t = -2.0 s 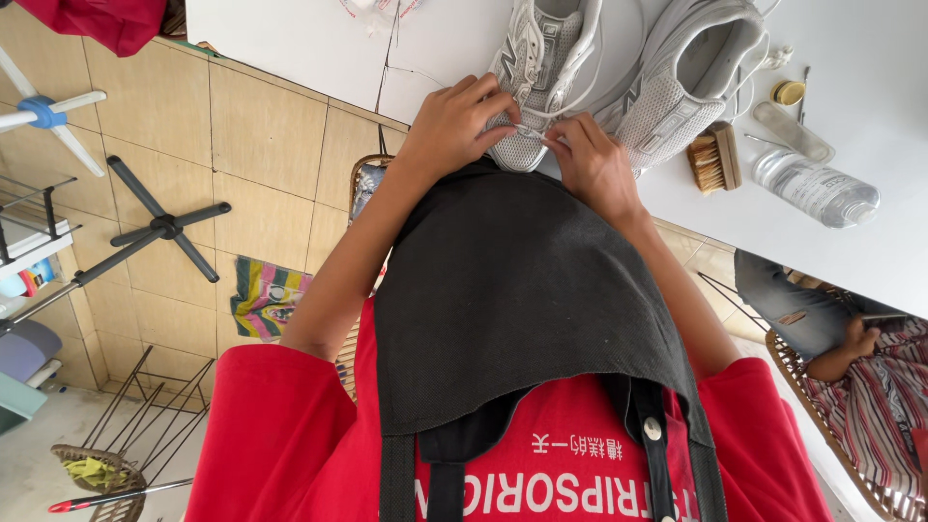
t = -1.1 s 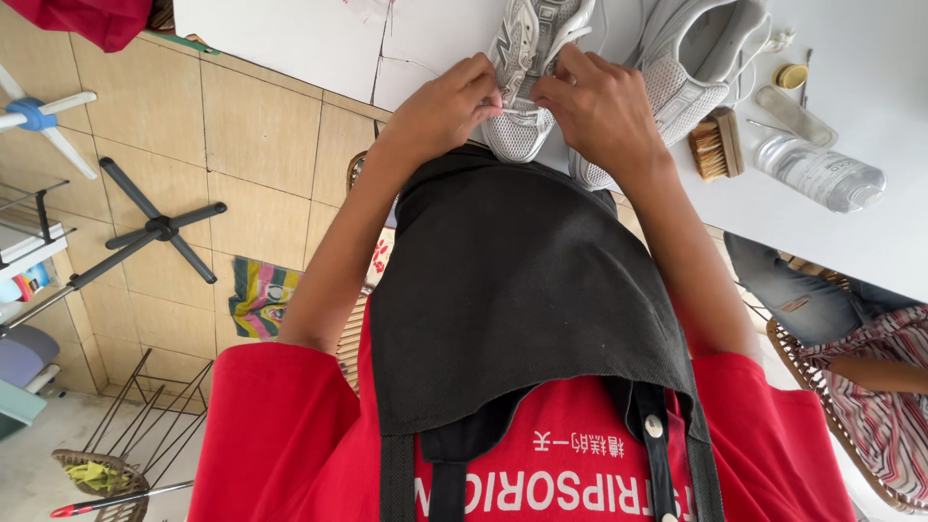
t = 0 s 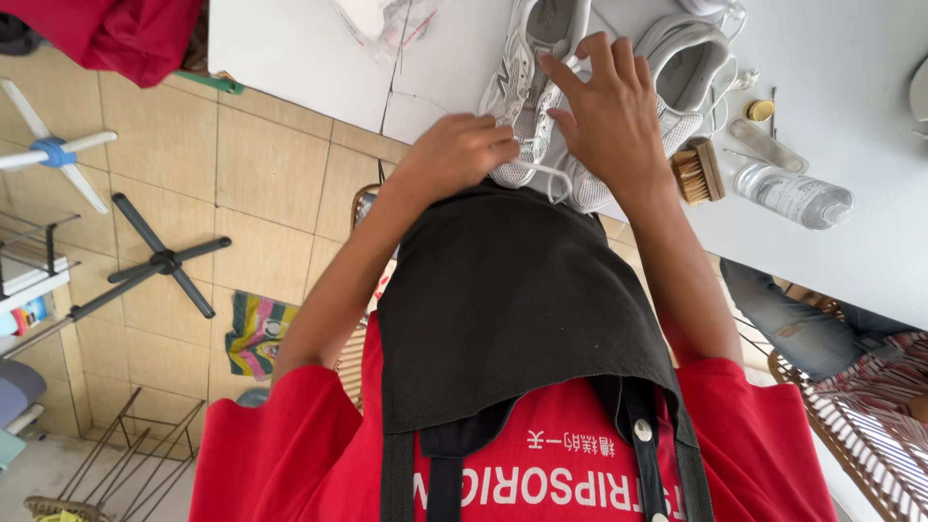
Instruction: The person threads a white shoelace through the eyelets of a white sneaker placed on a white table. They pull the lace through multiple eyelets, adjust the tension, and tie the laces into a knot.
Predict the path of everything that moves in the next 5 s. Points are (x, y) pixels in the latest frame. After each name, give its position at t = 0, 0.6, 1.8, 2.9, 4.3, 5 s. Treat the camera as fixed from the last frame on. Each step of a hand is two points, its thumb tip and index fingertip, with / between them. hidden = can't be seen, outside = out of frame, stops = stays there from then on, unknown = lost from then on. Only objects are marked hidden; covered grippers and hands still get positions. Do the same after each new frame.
white shoelace: (545, 171) (562, 254) hidden hidden (523, 137) (539, 133)
left hand: (506, 152)/(508, 157) (555, 208)/(557, 220) unknown
right hand: (548, 113)/(545, 78) (590, 239)/(591, 235) unknown

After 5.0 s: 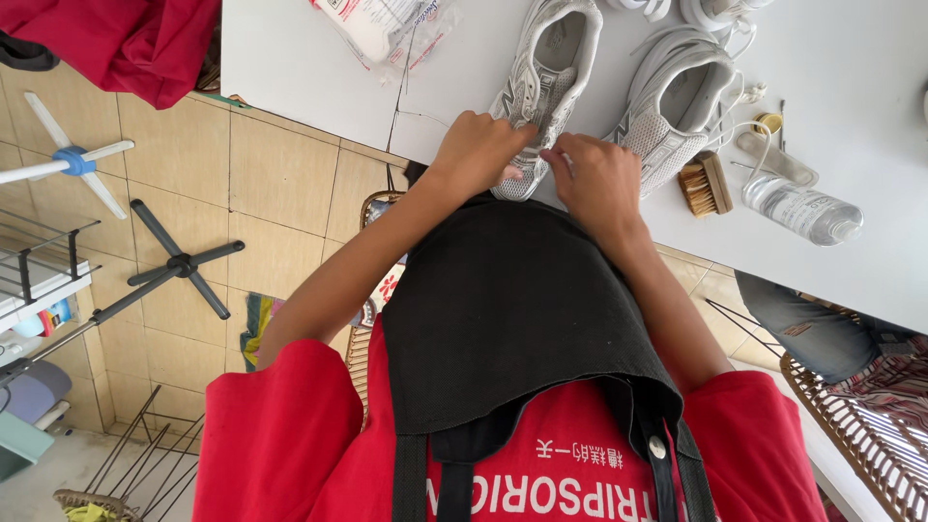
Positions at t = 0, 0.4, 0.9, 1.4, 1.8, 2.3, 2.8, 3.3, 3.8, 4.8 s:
white shoelace: (539, 151) (531, 171) (531, 226) (570, 326) (610, 392) hidden hidden hidden hidden (555, 163)
left hand: (515, 173)/(524, 136) (512, 165)/(518, 144) (522, 212)/(538, 212) (565, 259)/(574, 264) (624, 320)/(641, 319) unknown
right hand: (548, 153)/(559, 159) (536, 190)/(551, 198) (540, 208)/(544, 211) (625, 320)/(614, 325) (746, 422)/(714, 420) unknown

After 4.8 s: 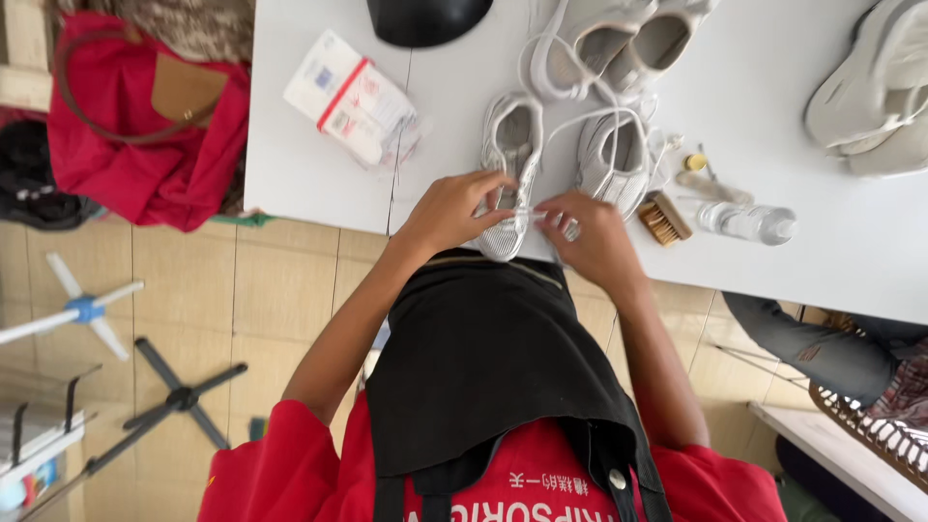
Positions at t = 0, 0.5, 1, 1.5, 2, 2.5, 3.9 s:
white mesh sneaker: (508, 174) (514, 171) (513, 176) (511, 182) (498, 188) (494, 192) (495, 200)
white shoelace: (534, 213) (548, 198) (537, 205) (526, 213) (516, 213) (512, 213) (526, 226)
left hand: (517, 211)/(518, 183) (513, 232)/(511, 200) (514, 234)/(512, 207) (525, 243)/(512, 222) (517, 230)/(504, 234) (524, 233)/(509, 237) (513, 237)/(505, 232)
right hand: (546, 218)/(545, 200) (520, 212)/(523, 217) (532, 210)/(534, 206) (529, 198)/(535, 205) (539, 195)/(536, 207) (513, 200)/(519, 200) (520, 171)/(529, 186)

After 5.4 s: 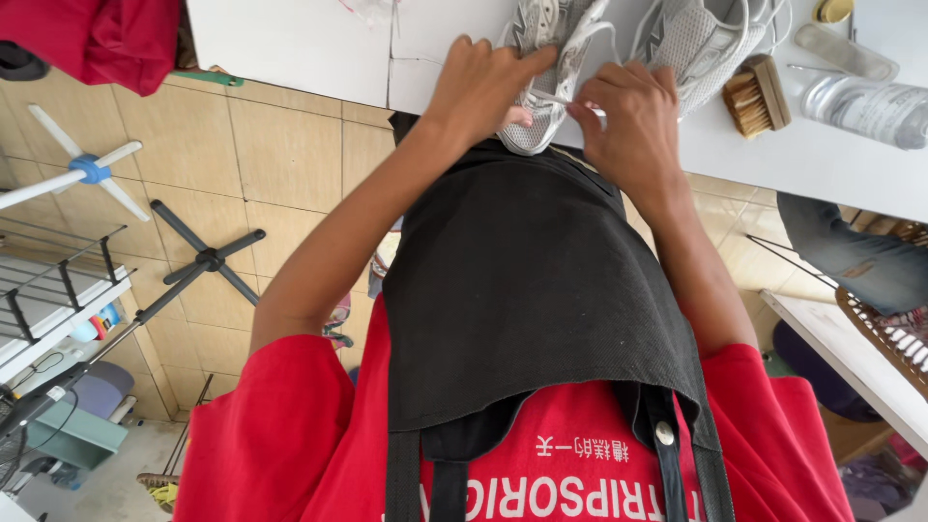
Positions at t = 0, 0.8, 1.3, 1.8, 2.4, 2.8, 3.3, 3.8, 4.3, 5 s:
white mesh sneaker: (548, 55) (565, 27) (572, 54) (569, 62) (616, 26) stops
white shoelace: (554, 100) (569, 114) (580, 187) (556, 155) (609, 173) (572, 124) (672, 158) (657, 226) hidden hidden
left hand: (531, 128)/(539, 59) (541, 100)/(544, 91) (548, 158)/(558, 166) (555, 150)/(570, 144) (576, 123)/(599, 115) (593, 134)/(617, 128) (676, 209)/(694, 223) (735, 195)/(755, 212) unknown
right hand: (570, 103)/(581, 112) (583, 41)/(586, 39) (592, 188)/(585, 165) (543, 102)/(597, 50) (606, 165)/(598, 136) (538, 111)/(556, 100) (652, 185)/(655, 196) (668, 223)/(680, 232) unknown

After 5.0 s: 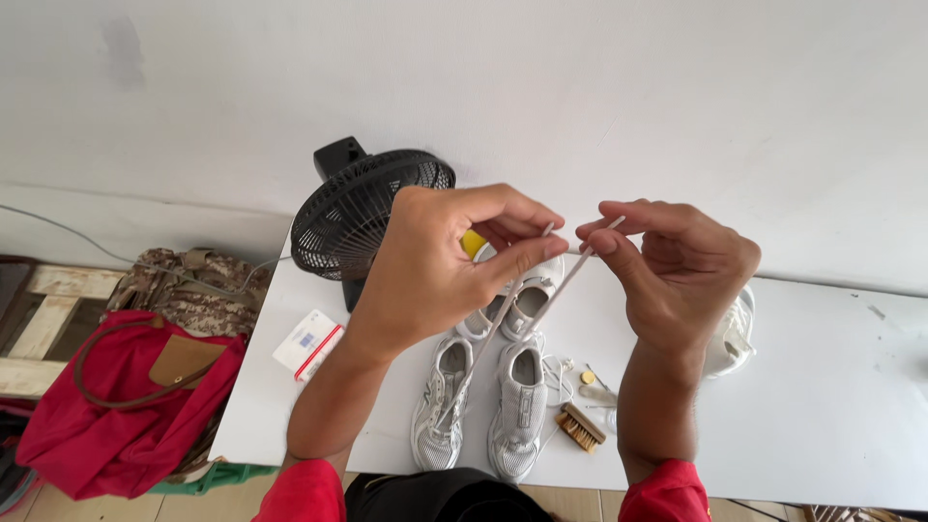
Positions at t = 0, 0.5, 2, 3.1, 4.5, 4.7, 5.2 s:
white shoelace: (529, 297) (543, 278) (456, 432) (457, 421) (464, 435) (459, 425) (455, 423)
left hand: (568, 249)/(559, 231) (571, 235)/(557, 219) (454, 439)/(445, 434) (447, 419)/(445, 413) (453, 434)/(452, 429) stops
right hand: (588, 228)/(610, 212) (594, 199)/(599, 198) (457, 439)/(452, 422) (449, 427)/(453, 430) (467, 441)/(466, 427) (463, 436)/(463, 437) (464, 428)/(462, 435)

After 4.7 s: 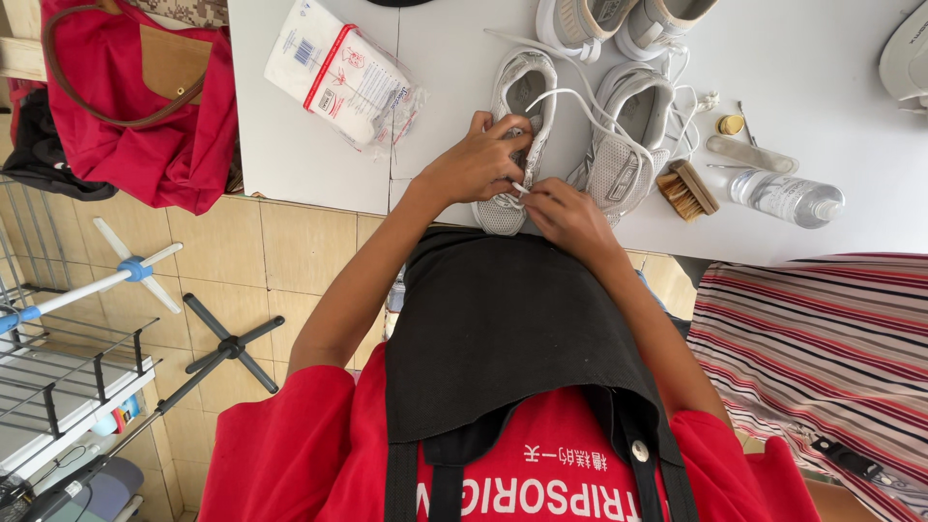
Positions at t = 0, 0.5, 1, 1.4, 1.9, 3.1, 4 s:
white shoelace: (522, 188) (517, 185) (534, 190) (533, 175) (513, 163) (512, 177) (514, 185)
left hand: (513, 190)/(510, 187) (512, 189)/(505, 183) (510, 187)/(514, 175) (520, 205)/(510, 196) (525, 202)/(511, 197) (497, 197)/(492, 194) (494, 203)/(505, 175)
right hand: (526, 202)/(526, 205) (529, 192)/(525, 201) (527, 201)/(527, 183) (532, 181)/(535, 179) (512, 145)/(527, 148) (525, 185)/(524, 167) (533, 187)/(541, 189)

